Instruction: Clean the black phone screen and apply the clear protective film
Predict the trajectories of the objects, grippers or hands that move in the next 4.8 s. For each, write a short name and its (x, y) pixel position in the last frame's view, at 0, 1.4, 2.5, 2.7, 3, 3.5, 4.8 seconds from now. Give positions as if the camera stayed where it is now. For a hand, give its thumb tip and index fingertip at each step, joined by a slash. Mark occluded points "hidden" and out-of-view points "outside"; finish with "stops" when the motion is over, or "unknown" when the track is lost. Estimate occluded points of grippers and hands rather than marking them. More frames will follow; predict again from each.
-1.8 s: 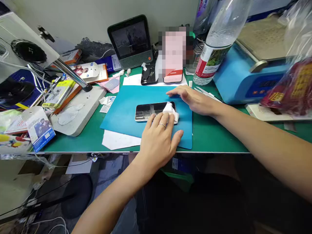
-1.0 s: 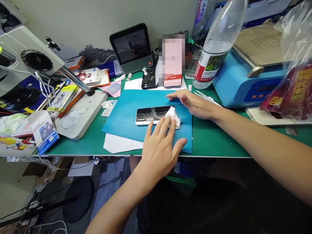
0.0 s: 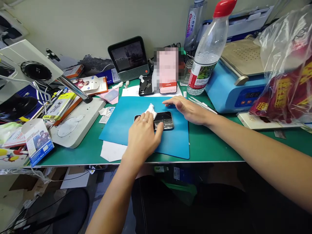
white cleaning wipe: (151, 110) (156, 118) (171, 121) (151, 120) (142, 127) (129, 115) (129, 117)
clear screen protector film: (156, 121) (156, 121) (156, 121) (156, 121) (156, 121) (156, 121) (142, 124)
left hand: (160, 121)/(155, 115) (161, 132)/(157, 119) (183, 138)/(172, 123) (157, 134)/(153, 121) (139, 129)/(140, 130) (127, 116)/(128, 114) (135, 131)/(135, 116)
right hand: (178, 102)/(160, 105) (168, 132)/(157, 109) (178, 106)/(159, 107) (177, 107)/(159, 109) (176, 106)/(159, 108) (170, 108)/(159, 108) (124, 114)/(135, 118)

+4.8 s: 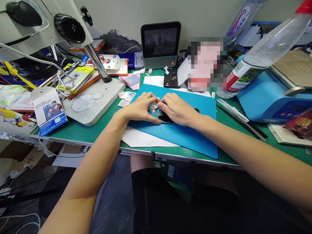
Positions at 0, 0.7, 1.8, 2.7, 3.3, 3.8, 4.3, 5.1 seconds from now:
white cleaning wipe: (153, 107) (153, 107) (153, 107) (153, 107) (147, 105) (156, 106) (164, 99) (167, 114)
clear screen protector film: (168, 117) (169, 118) (179, 112) (178, 103) stops
left hand: (161, 123)/(160, 107) (161, 124)/(159, 108) (163, 122)/(163, 107) (161, 98)/(159, 108) (152, 106)/(154, 103) (158, 98)/(160, 97) (165, 92)/(173, 88) (167, 101)/(167, 94)
right hand: (156, 102)/(160, 109) (159, 103)/(162, 109) (180, 85)/(163, 95) (206, 98)/(195, 104) (208, 92)/(190, 94) (219, 87)/(192, 90) (225, 85)/(192, 90) (229, 85)/(193, 90)

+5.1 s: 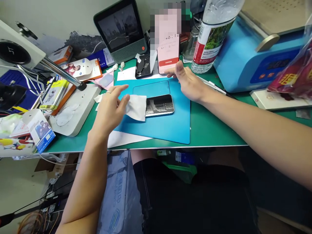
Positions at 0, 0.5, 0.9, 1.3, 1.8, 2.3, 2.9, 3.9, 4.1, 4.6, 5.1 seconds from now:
white cleaning wipe: (136, 107) (139, 110) (151, 106) (145, 106) (159, 101) (139, 107) (155, 107) (134, 112) (134, 111) (159, 104) (138, 114)
left hand: (127, 95)/(129, 87) (154, 123)/(144, 105) (173, 121)/(157, 102) (162, 116)/(150, 102) (183, 111)/(167, 96) (156, 117)/(146, 102) (179, 123)/(162, 103) (151, 121)/(140, 106) (153, 119)/(141, 105) (197, 128)/(172, 100) (162, 131)/(145, 109)
right hand: (180, 59)/(160, 74) (181, 59)/(160, 73) (179, 59)/(160, 73) (181, 59)/(161, 74) (178, 62)/(159, 74) (182, 59)/(161, 75) (180, 62)/(159, 74) (169, 114)/(163, 95) (170, 116)/(163, 97) (167, 99)/(164, 98) (173, 113)/(164, 97)

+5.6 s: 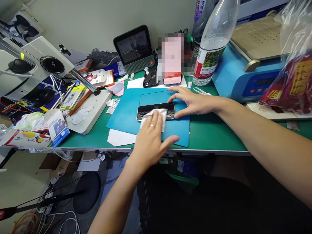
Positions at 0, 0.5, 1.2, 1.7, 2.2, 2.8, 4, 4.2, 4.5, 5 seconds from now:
white cleaning wipe: (154, 118) (155, 109) (144, 113) (148, 120) (166, 114) (160, 112) hidden hidden hidden hidden
left hand: (178, 135)/(161, 114) (187, 120)/(164, 104) (172, 121)/(150, 108) (173, 133)/(153, 116) (201, 133)/(173, 109) (190, 125)/(167, 107) (137, 87)/(140, 97) (136, 89)/(137, 100) (136, 90)/(137, 101) (132, 87)/(143, 101)
right hand: (173, 119)/(167, 105) (172, 93)/(168, 104) (179, 88)/(166, 101) (180, 87)/(167, 103) (180, 86)/(165, 99) (181, 86)/(167, 100) (161, 80)/(163, 85) (166, 81)/(166, 86) (168, 84)/(169, 92) (167, 86)/(167, 91)

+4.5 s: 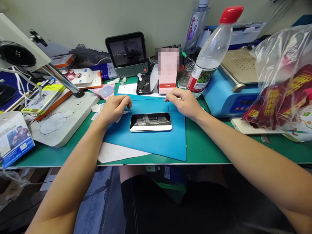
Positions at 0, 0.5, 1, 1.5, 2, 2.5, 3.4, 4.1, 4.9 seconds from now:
clear screen protector film: (150, 106) (152, 104) (155, 115) (153, 117) (152, 118) (151, 118) (152, 120) stops
left hand: (130, 97)/(131, 108) (128, 93)/(137, 109) (144, 118)/(144, 93) (145, 118)/(147, 100) (144, 122)/(146, 107) (144, 125)/(146, 109) (145, 131)/(149, 111) (145, 132)/(150, 113) (146, 132)/(149, 115)
right hand: (165, 94)/(165, 101) (167, 98)/(165, 101) (170, 109)/(166, 112) (169, 111)/(165, 113) (167, 122)/(164, 116) (167, 128)/(163, 111) (169, 127)/(160, 110) (169, 128)/(160, 110) (170, 131)/(161, 114)

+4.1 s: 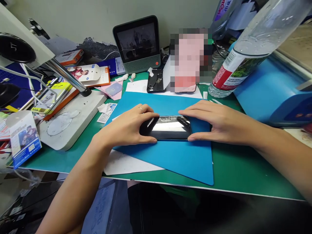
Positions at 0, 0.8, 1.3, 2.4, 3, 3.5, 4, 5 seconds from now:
white cleaning wipe: hidden hidden hidden hidden hidden hidden (130, 117) (189, 121)
left hand: (157, 141)/(162, 117) (158, 141)/(161, 119) (158, 141)/(162, 118) (158, 140)/(161, 118) (158, 139)/(161, 117) (161, 139)/(161, 118) (133, 118)/(130, 116) (180, 121)/(179, 126)
right hand: (189, 138)/(176, 114) (190, 142)/(177, 119) (188, 141)/(178, 118) (187, 139)/(177, 117) (189, 142)/(177, 116) (188, 146)/(175, 116) (195, 131)/(175, 117) (214, 120)/(179, 119)

